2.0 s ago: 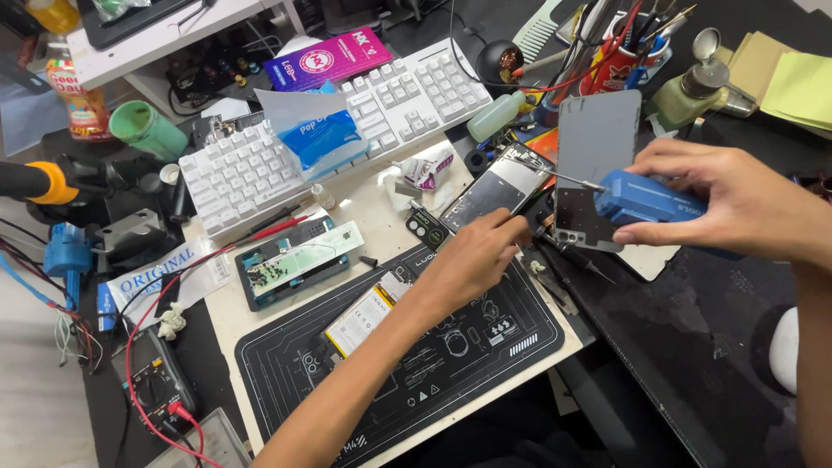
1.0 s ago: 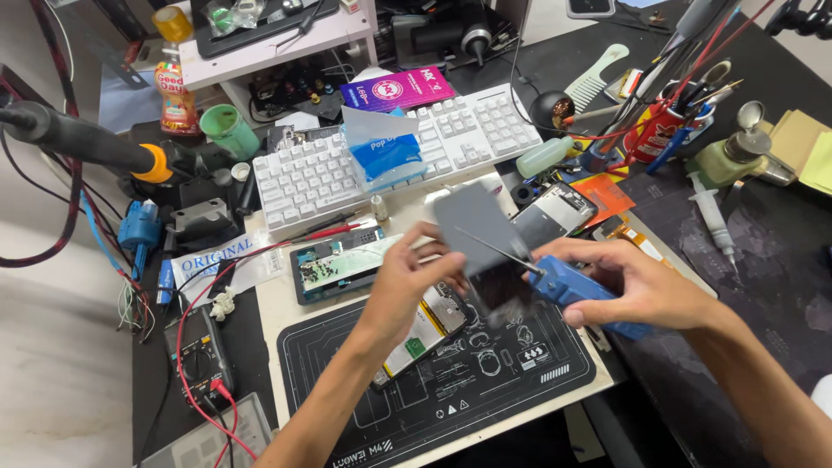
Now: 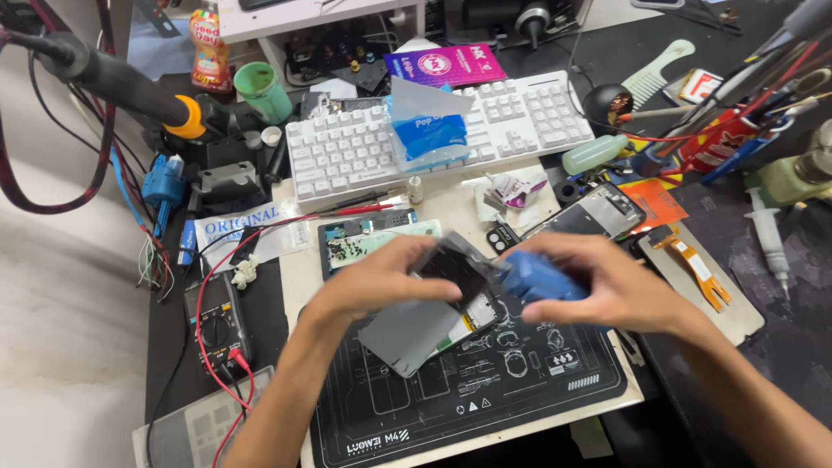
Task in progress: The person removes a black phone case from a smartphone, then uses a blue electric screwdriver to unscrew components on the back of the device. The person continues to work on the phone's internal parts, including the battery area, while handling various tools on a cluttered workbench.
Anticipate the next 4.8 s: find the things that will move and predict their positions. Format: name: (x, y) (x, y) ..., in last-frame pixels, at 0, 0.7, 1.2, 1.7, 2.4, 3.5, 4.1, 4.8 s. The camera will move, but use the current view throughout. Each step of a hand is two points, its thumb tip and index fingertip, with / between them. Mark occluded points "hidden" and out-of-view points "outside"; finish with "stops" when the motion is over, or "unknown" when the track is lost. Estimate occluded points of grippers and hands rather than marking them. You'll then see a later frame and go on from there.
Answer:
grey phone back cover with black patch: (426, 306) (368, 320) (369, 327) (369, 326) (369, 324) (367, 321) (384, 313) (410, 292)
blue electric screwdriver: (543, 281) (563, 288) (556, 297) (557, 298) (562, 299) (562, 304) (560, 298) (570, 271)
left hand: (456, 299)/(469, 271) (409, 295)/(424, 294) (414, 303)/(431, 300) (412, 304)/(428, 301) (412, 304)/(424, 302) (414, 297)/(426, 289) (418, 276)/(430, 271) (428, 246)/(433, 236)
right hand: (529, 322)/(508, 268) (550, 318)/(536, 258) (546, 333)/(525, 263) (547, 335)/(525, 264) (550, 338)/(533, 264) (558, 335)/(532, 270) (553, 328)/(532, 264) (550, 297)/(554, 238)

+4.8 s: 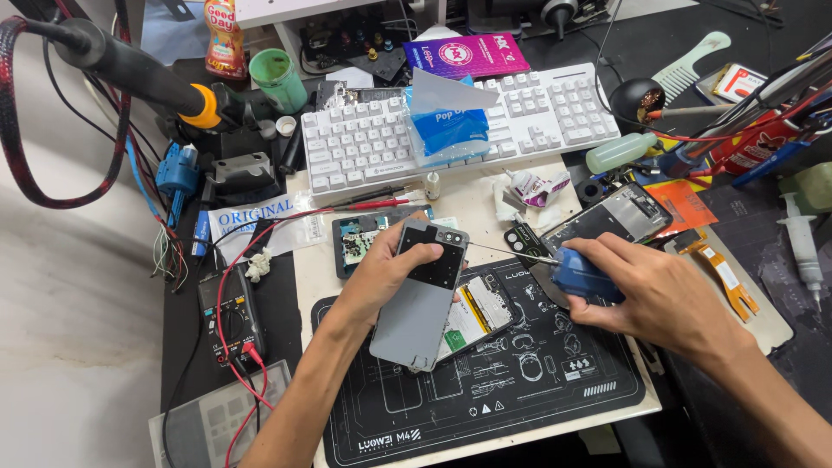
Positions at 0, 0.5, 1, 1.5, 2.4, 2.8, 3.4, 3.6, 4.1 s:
right hand: (564, 303)/(568, 243) (561, 304)/(567, 247) (559, 310)/(562, 251) stops

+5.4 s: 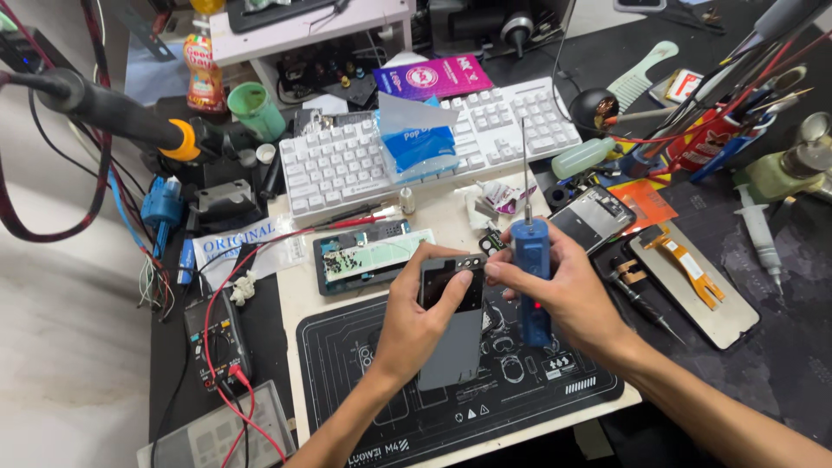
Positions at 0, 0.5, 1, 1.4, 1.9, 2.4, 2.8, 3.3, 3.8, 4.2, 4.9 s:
grey phone back cover with black patch: (452, 321) (457, 325) (462, 324) (457, 325) (454, 324) (456, 327) (454, 326) (457, 326) (453, 328) (448, 329) (395, 319)
blue electric screwdriver: (533, 277) (521, 284) (518, 285) (520, 284) (516, 284) (515, 286) (514, 287) (516, 286) (516, 287) (517, 287) (552, 306)
left hand: (468, 275)/(465, 265) (467, 283)/(464, 269) (469, 285)/(465, 272) (460, 281)/(456, 270) (454, 279)/(452, 268) (460, 282)/(456, 273) (458, 282)/(456, 271) (460, 281)/(458, 272) (455, 279)/(457, 268) (450, 274)/(450, 269) (423, 271)/(424, 266)
right hand: (496, 268)/(504, 238) (490, 268)/(495, 245) (492, 273)/(496, 246) (486, 269)/(495, 242) (488, 271)/(493, 243) (487, 272)/(492, 244) (488, 273)/(490, 248) (489, 273)/(491, 248) (484, 272)/(491, 247) (484, 280)/(488, 251) (538, 332)/(536, 282)

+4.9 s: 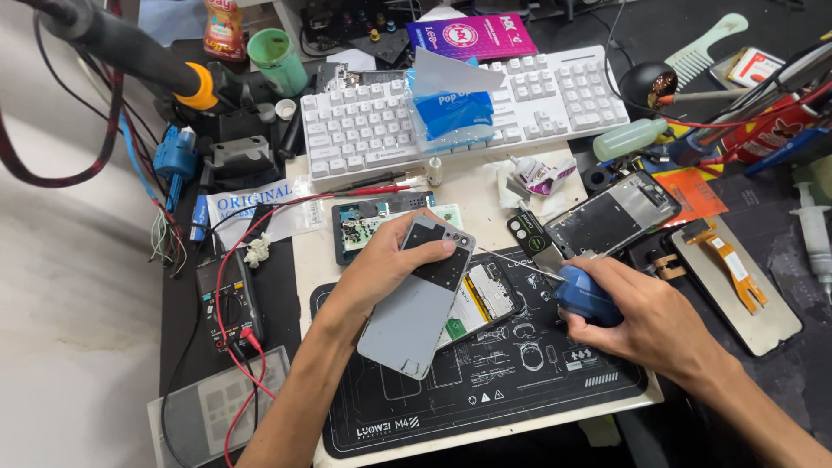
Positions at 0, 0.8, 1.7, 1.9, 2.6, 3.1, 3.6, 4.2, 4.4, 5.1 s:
grey phone back cover with black patch: (417, 295) (420, 297) (421, 298) (420, 298) (423, 298) (426, 296) (427, 279) (432, 264) (435, 267) (437, 282)
blue electric screwdriver: (586, 295) (584, 296) (584, 299) (584, 299) (580, 305) (581, 308) (598, 281) stops
left hand: (451, 247)/(452, 241) (456, 250)/(457, 242) (457, 253)/(458, 245) (457, 251)/(458, 245) (458, 252)/(459, 241) (458, 248)/(459, 239) (435, 218)/(446, 216) (443, 221)/(451, 218) (452, 231)/(455, 224) (459, 252)/(463, 234)
right hand: (568, 321)/(572, 269) (568, 321)/(571, 267) (568, 323)/(567, 268) (568, 322)/(568, 272) (566, 330)/(562, 269) (566, 331)/(561, 272) (575, 308)/(581, 243) (568, 304)/(580, 239) (572, 306)/(577, 240) (577, 311)/(574, 244)

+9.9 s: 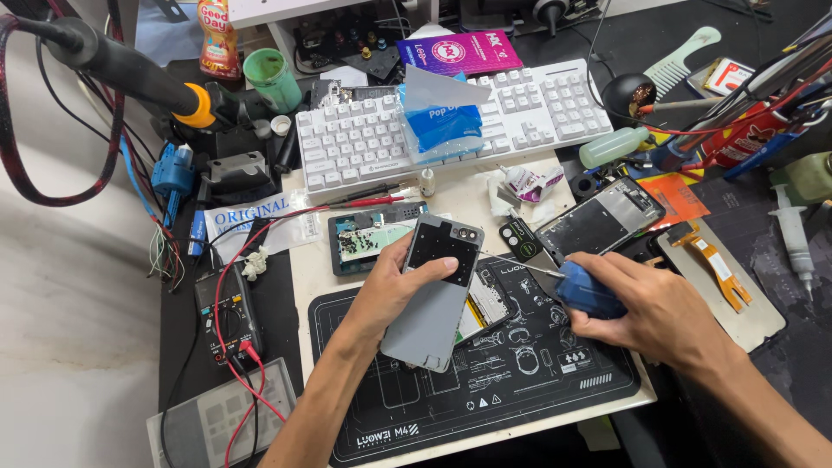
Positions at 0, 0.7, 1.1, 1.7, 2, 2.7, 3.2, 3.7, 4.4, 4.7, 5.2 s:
grey phone back cover with black patch: (432, 292) (429, 292) (430, 290) (429, 288) (426, 286) (426, 284) (424, 275) (479, 310) (523, 354) (551, 343) (581, 347)
blue electric screwdriver: (590, 290) (575, 301) (574, 300) (567, 316) (564, 318) (568, 310) (565, 318) (584, 328) (581, 347) (603, 336) (617, 333)
left hand: (453, 264)/(454, 249) (451, 264)/(452, 247) (451, 262)/(452, 248) (447, 258)/(448, 242) (445, 255)/(445, 242) (444, 252)/(445, 238) (435, 243)/(436, 232) (484, 310)/(493, 271) (484, 286)/(486, 274) (473, 280)/(473, 276) (493, 310)/(481, 302)
right hand: (568, 317)/(570, 256) (558, 327)/(555, 268) (555, 327)/(553, 268) (554, 340)/(543, 281) (553, 345)/(541, 284) (557, 334)/(548, 277) (555, 342)/(541, 282) (568, 342)/(536, 297) (555, 350)/(521, 318) (561, 350)/(549, 299) (596, 357)/(580, 306)

